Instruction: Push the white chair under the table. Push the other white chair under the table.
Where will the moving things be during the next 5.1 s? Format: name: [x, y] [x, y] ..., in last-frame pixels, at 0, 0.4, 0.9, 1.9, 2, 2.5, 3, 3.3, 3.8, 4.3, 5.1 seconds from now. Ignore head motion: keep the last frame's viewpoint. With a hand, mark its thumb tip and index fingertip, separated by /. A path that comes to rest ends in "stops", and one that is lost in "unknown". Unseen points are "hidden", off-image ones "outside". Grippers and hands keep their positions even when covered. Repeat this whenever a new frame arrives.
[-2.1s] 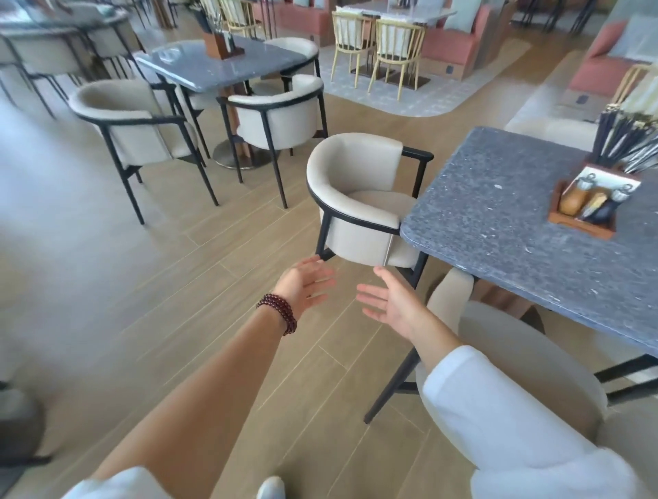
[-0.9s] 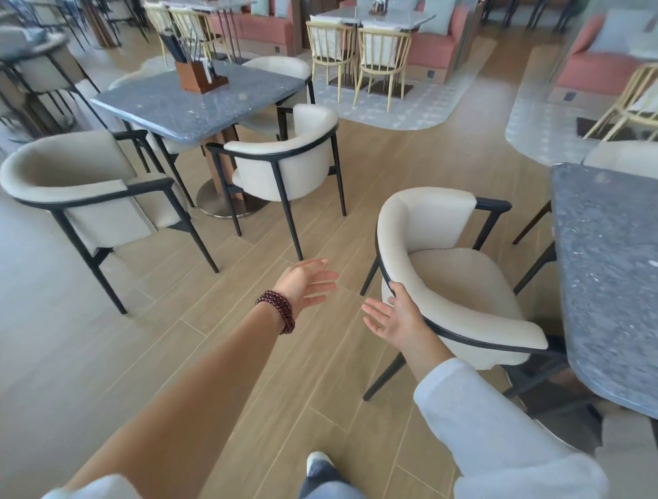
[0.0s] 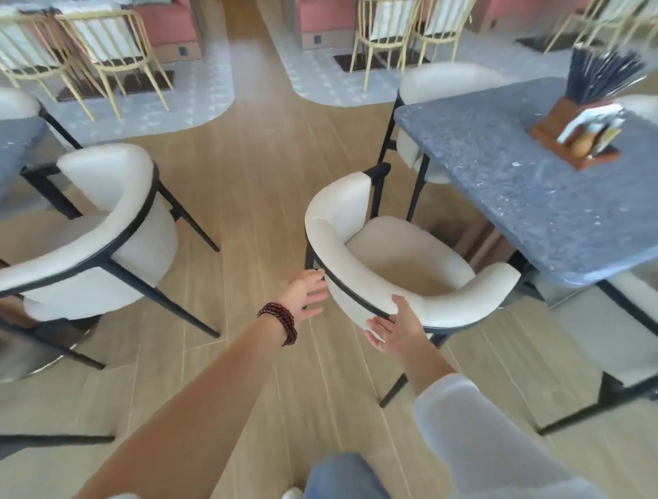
white armchair with black frame: [396, 265] [396, 265] [396, 265] [402, 224] [400, 222] [398, 214] [388, 203] [388, 203] [388, 203] [388, 203] hidden
left hand: [321, 273]/[322, 273] [336, 243]/[324, 249] [345, 247]/[326, 259] [356, 207]/[350, 204] [356, 203]/[348, 203] [353, 204]/[350, 201] [346, 185]/[347, 189] [305, 179]/[314, 176] [223, 169]/[230, 164] [144, 197]/[141, 186] outside
right hand: [386, 295]/[382, 310] [389, 285]/[390, 306] [382, 287]/[381, 302] [383, 244]/[385, 249] [381, 242]/[382, 247] [376, 241]/[376, 245] [385, 224]/[381, 238] [363, 196]/[350, 199] [263, 151]/[252, 163] [179, 159]/[171, 179] outside

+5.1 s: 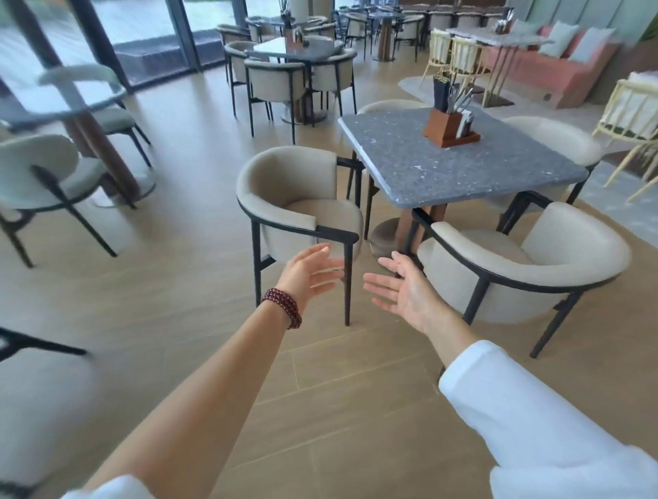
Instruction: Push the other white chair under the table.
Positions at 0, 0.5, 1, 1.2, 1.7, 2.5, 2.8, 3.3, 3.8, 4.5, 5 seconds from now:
white armchair with black frame: [303, 211] [303, 211] [303, 211] [303, 211] [303, 211] [303, 211] [303, 211] [303, 211] [296, 205] [296, 192] [303, 179]
left hand: [327, 250]/[332, 247] [203, 231]/[212, 231] [179, 174]/[188, 179] [181, 156]/[190, 162] [193, 140]/[198, 145] [214, 127]/[220, 137] [228, 122]/[234, 132] [250, 135]/[251, 142] [273, 145]/[271, 158] [268, 153]/[270, 166] [276, 149]/[273, 157]
right hand: [393, 254]/[377, 259] [273, 234]/[273, 241] [238, 190]/[243, 203] [234, 175]/[238, 188] [233, 162]/[236, 175] [228, 163]/[228, 175] [236, 157]/[237, 171] [241, 169]/[240, 184] [254, 180]/[249, 198] [261, 178]/[259, 199] [280, 177]/[282, 196]

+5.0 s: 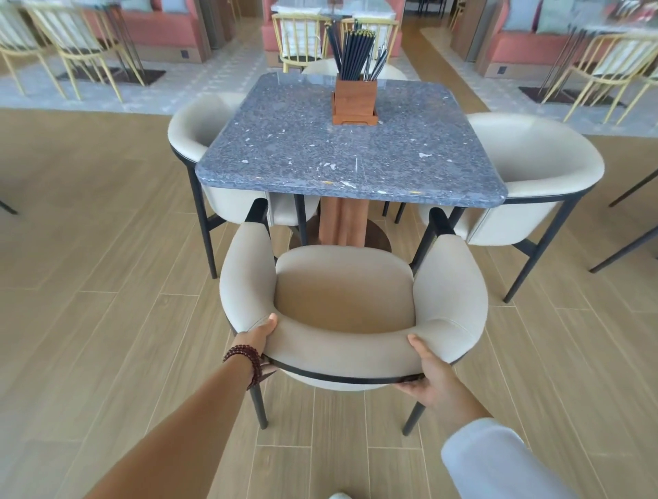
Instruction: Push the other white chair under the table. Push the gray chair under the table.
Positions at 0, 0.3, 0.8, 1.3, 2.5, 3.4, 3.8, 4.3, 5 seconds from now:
white armchair with black frame: [347, 300] [351, 287] [351, 285] [390, 345] stops
left hand: [279, 316]/[263, 336] [289, 290]/[273, 314] [280, 309]/[272, 316] [303, 320]/[308, 323] [507, 416]/[505, 417] unknown
right hand: [402, 334]/[415, 354] [410, 307]/[419, 329] [416, 313]/[420, 331] [441, 342]/[419, 350] outside unknown

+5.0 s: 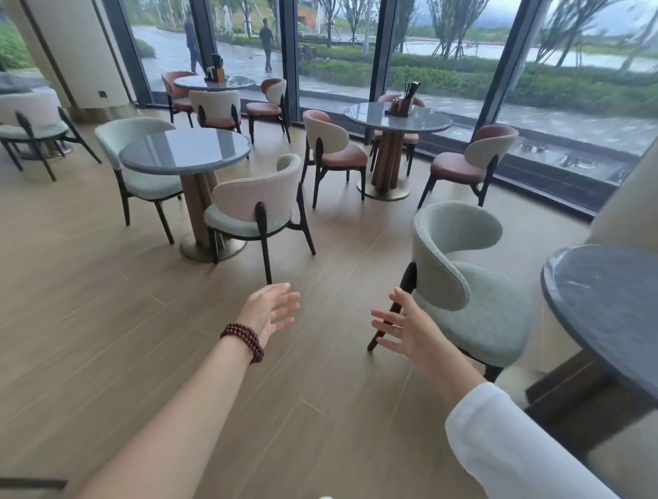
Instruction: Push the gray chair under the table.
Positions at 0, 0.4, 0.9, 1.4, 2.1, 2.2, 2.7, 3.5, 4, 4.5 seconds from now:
left hand: [290, 286]/[293, 286] [306, 355]/[308, 351] [377, 498]/[373, 487] outside [377, 304]/[380, 314] [376, 285]/[378, 295] [400, 215]/[398, 225] [423, 203]/[416, 210] [426, 224]/[420, 211] [438, 227]/[432, 213]
right hand: [393, 290]/[388, 297] [446, 371]/[437, 370] [547, 464]/[523, 448] outside [492, 346]/[477, 350] [479, 329]/[466, 336] [459, 252]/[450, 268] [434, 227]/[422, 246] [432, 226]/[422, 238] [439, 233]/[434, 239]

